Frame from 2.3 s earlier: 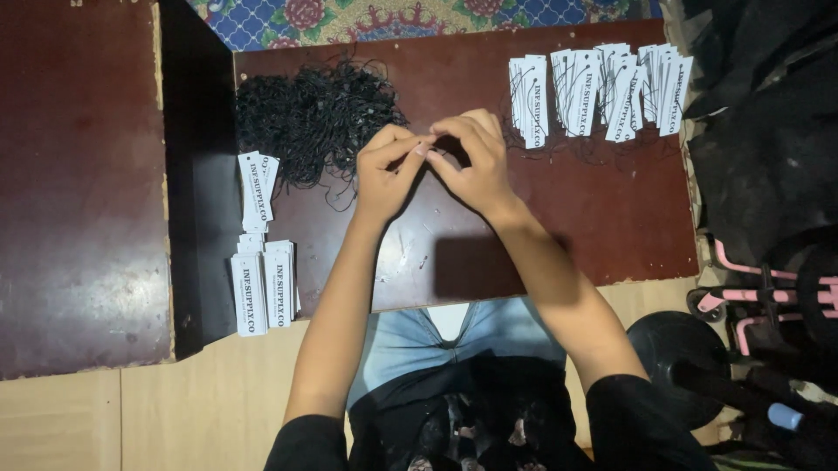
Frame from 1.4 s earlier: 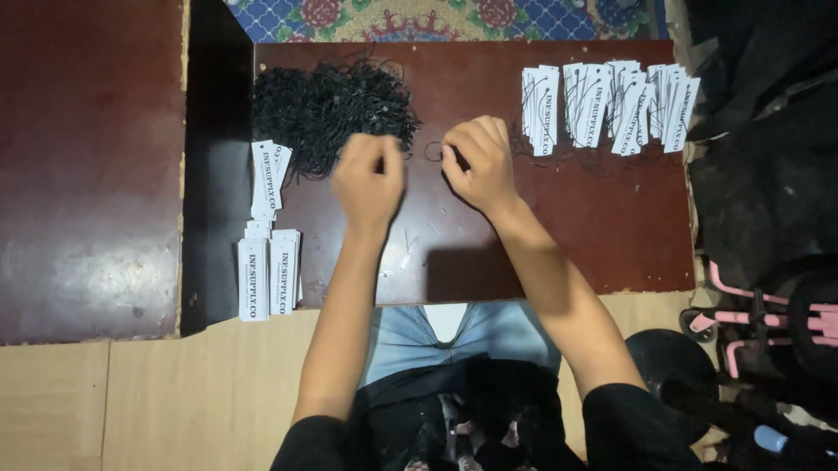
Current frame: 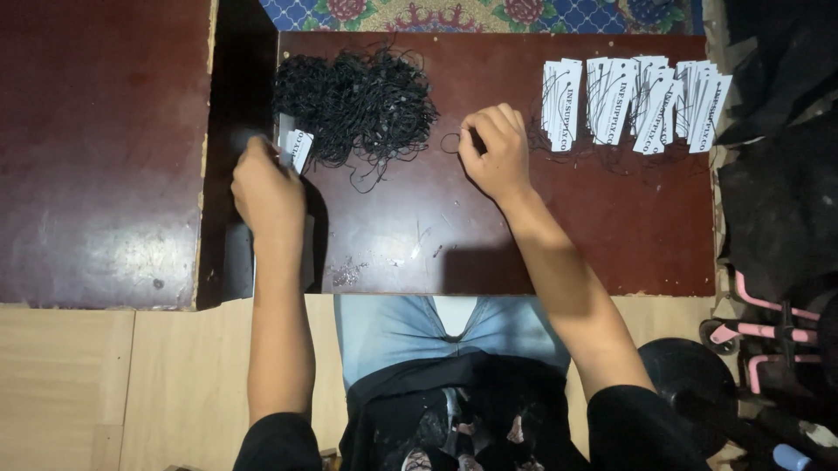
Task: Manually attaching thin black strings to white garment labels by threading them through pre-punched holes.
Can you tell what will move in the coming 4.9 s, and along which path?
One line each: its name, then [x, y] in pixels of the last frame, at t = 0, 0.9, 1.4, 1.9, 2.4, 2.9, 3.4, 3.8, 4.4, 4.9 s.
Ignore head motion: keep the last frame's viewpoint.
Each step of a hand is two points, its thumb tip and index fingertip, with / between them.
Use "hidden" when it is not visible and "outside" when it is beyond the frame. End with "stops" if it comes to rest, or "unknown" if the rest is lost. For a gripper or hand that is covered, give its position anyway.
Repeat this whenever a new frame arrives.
white garment label: [284, 141] [459, 131] [458, 134] [457, 158] [448, 145] [491, 111] [521, 109] [483, 121] [465, 104] [472, 111]
thin black string: [449, 143] [466, 136] [469, 133] [466, 131] [454, 136] [479, 125] [498, 141] [481, 129] [466, 122] [474, 133]
left hand: [279, 173]/[272, 159] [449, 154]/[461, 125] [453, 155]/[464, 116] [451, 135]/[463, 124] [443, 128]/[447, 133] [437, 128]/[437, 155] [473, 164]/[453, 176] [471, 151]/[469, 152] [455, 131]/[455, 138] [462, 137]/[462, 141]
right hand: [465, 128]/[465, 132] [473, 122]/[472, 125] [471, 118]/[472, 123] [467, 125]/[465, 127] [453, 138]/[452, 137] [519, 99]/[508, 111] [553, 96]/[538, 110] [495, 113]/[486, 116] [469, 131]/[470, 126] [481, 124]/[479, 117]

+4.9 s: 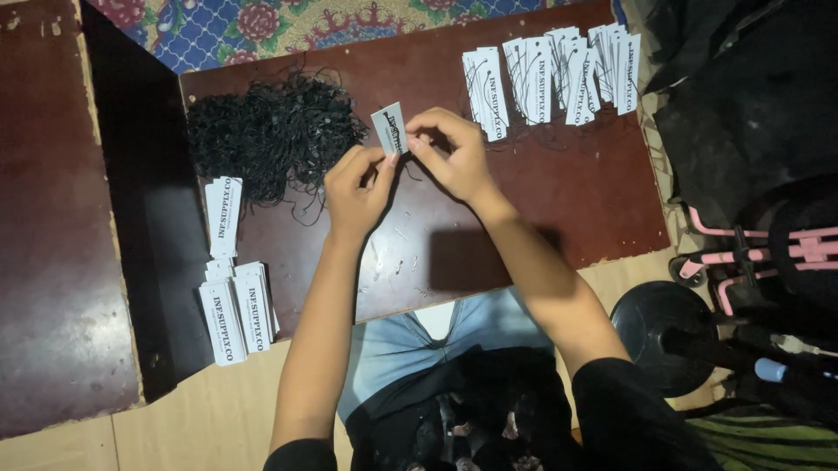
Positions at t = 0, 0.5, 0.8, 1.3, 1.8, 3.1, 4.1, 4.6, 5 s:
white garment label: [390, 131] [429, 111] [559, 51] [604, 66] [618, 63] [603, 66] hidden hidden hidden
thin black string: [403, 147] [428, 150] [549, 98] hidden hidden hidden hidden hidden hidden
thin black string: hidden hidden hidden hidden hidden [359, 138] [387, 143] [394, 129] [387, 145]
left hand: [393, 152]/[393, 157] [399, 155]/[396, 157] [393, 160]/[395, 167] [395, 161]/[394, 171] [399, 158]/[398, 168] [334, 130]/[347, 145] [379, 148]/[381, 141] [332, 135]/[339, 147] [312, 138]/[324, 174]
right hand: [407, 137]/[404, 131] [441, 120]/[437, 123] [556, 85]/[558, 78] [618, 93]/[604, 91] [600, 98]/[601, 97] [378, 156]/[372, 146] [397, 139]/[397, 141] [449, 101]/[448, 107] [425, 121]/[422, 121]

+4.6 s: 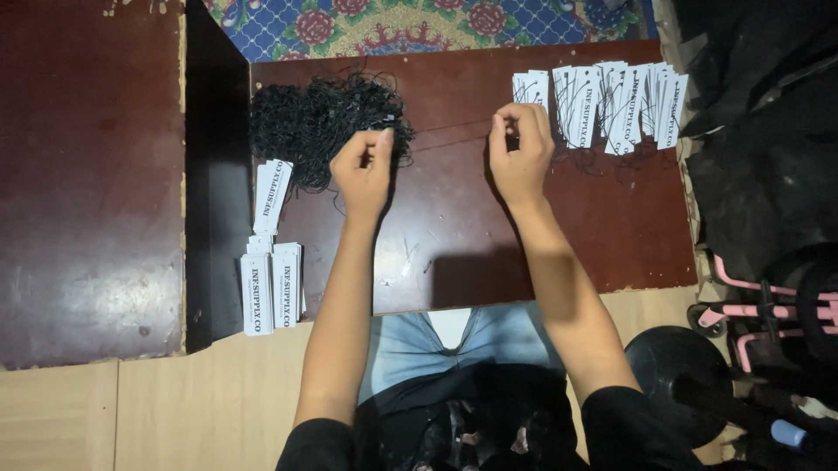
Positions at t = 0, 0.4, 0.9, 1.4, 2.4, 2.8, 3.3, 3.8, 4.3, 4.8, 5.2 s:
white garment label: [272, 198] [272, 198] [272, 198] [272, 198] [272, 198] [276, 179] [270, 175] [273, 180] [360, 190] [421, 206] [433, 169]
thin black string: [445, 133] [435, 148] [437, 156] [429, 161] [430, 177] [431, 176] [431, 176] [431, 177] [431, 176] [430, 175] [445, 159]
left hand: [387, 132]/[392, 144] [368, 132]/[372, 167] [418, 147]/[408, 163] [438, 159]/[413, 184] [280, 204]/[260, 192] [273, 208]/[262, 190] [278, 205]/[261, 191] [278, 209]/[255, 194] [361, 194]/[357, 175] [418, 200]/[401, 161] [430, 148]/[423, 132]
right hand: [501, 113]/[499, 118] [474, 130]/[471, 129] [450, 149]/[449, 135] [429, 173]/[426, 164] [434, 158]/[432, 159] [436, 160]/[434, 161] [436, 161]/[434, 160] [436, 161]/[435, 161] [437, 161]/[437, 160] [436, 161]/[434, 160] [438, 159]/[439, 165]

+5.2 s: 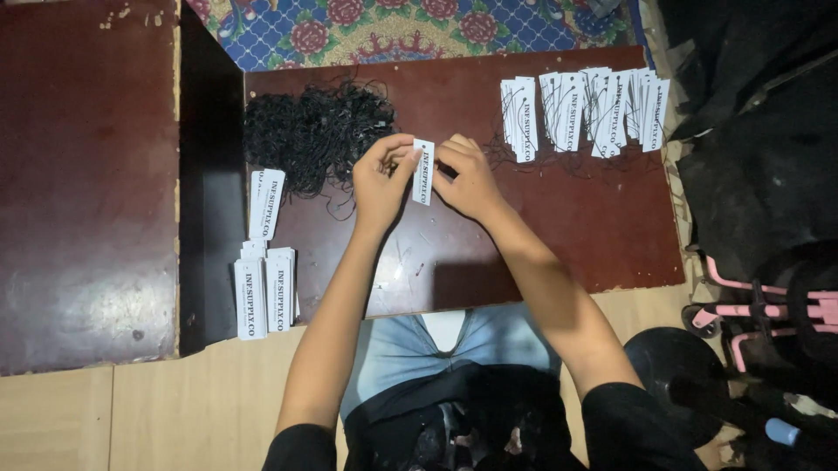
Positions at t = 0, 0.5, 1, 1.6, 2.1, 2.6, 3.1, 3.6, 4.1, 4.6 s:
white garment label: [423, 171] [426, 177] [423, 178] [424, 179] [423, 180] [459, 137] [485, 124] [475, 131] [453, 146] [456, 126]
thin black string: [436, 162] [435, 153] [432, 150] [429, 151] [424, 156] [435, 151] [455, 167] [464, 163] [456, 165] [450, 170]
left hand: [421, 151]/[414, 137] [421, 155]/[418, 149] [426, 155]/[426, 148] [422, 154]/[426, 151] [411, 153]/[414, 157] [400, 152]/[405, 163] [430, 181]/[414, 195] [445, 188]/[429, 186] [443, 172]/[441, 172] [433, 165]/[433, 161]
right hand: [430, 163]/[431, 168] [433, 155]/[426, 151] [433, 151]/[426, 148] [432, 152]/[424, 151] [428, 156]/[424, 155] [486, 118]/[479, 121] [519, 107]/[514, 107] [506, 111]/[500, 114] [460, 138]/[460, 138] [473, 134]/[462, 142]

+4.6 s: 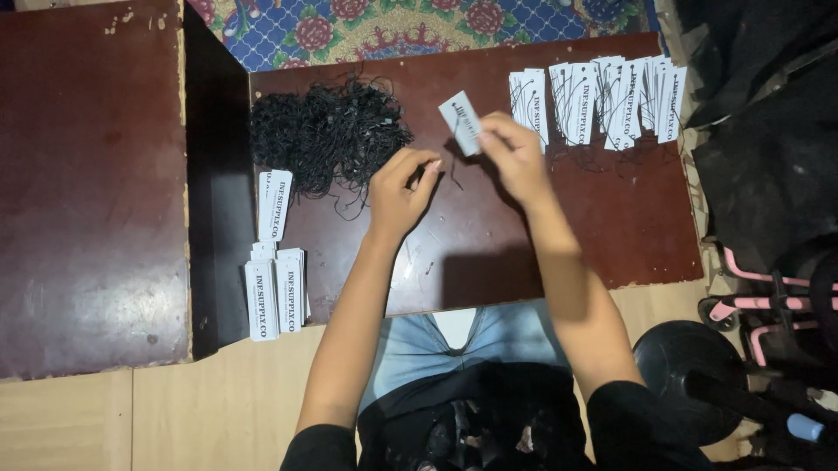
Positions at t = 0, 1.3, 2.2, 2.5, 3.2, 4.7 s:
white garment label: [462, 123] [630, 90] [622, 106] stops
thin black string: hidden hidden hidden hidden [402, 155] [435, 150]
left hand: [439, 163]/[440, 159] [437, 161]/[439, 167] [429, 154]/[432, 160] [404, 143]/[410, 147] [389, 153]/[395, 143] [413, 150]/[412, 151]
right hand: [480, 130]/[469, 138] [610, 121]/[600, 118] [564, 109]/[562, 101] [446, 158]/[441, 145] [418, 180]/[407, 160] [454, 148]/[458, 148]

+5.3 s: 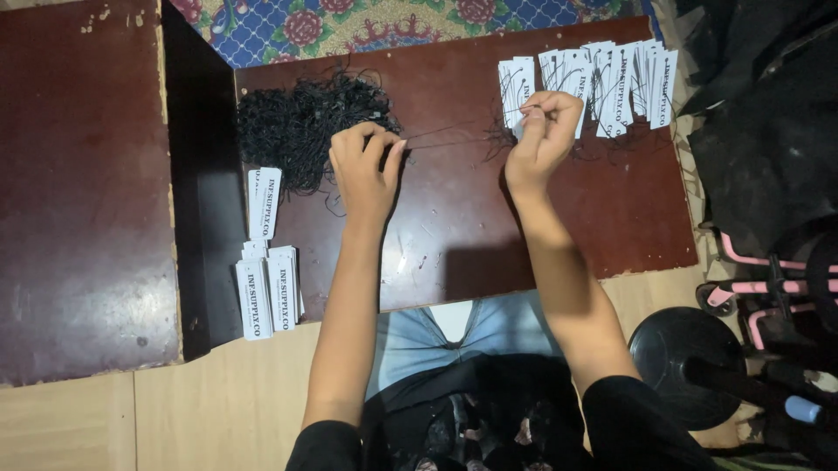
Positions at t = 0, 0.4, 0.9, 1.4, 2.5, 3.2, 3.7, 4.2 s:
thin black string: [458, 135] [460, 139] [480, 141] [473, 146] [425, 153] [420, 156] stops
left hand: [403, 140]/[396, 143] [403, 148]/[399, 151] [407, 153]/[394, 140] [410, 148]/[405, 141] [387, 145]/[394, 182] [426, 162]/[406, 187] [420, 154]/[404, 191] [419, 156]/[414, 171]
right hand: [540, 109]/[539, 112] [539, 112]/[535, 115] [531, 119]/[530, 123] [505, 125]/[502, 132] [458, 151]/[461, 150] [422, 164]/[412, 162] [422, 164]/[414, 158] [423, 157]/[417, 155]

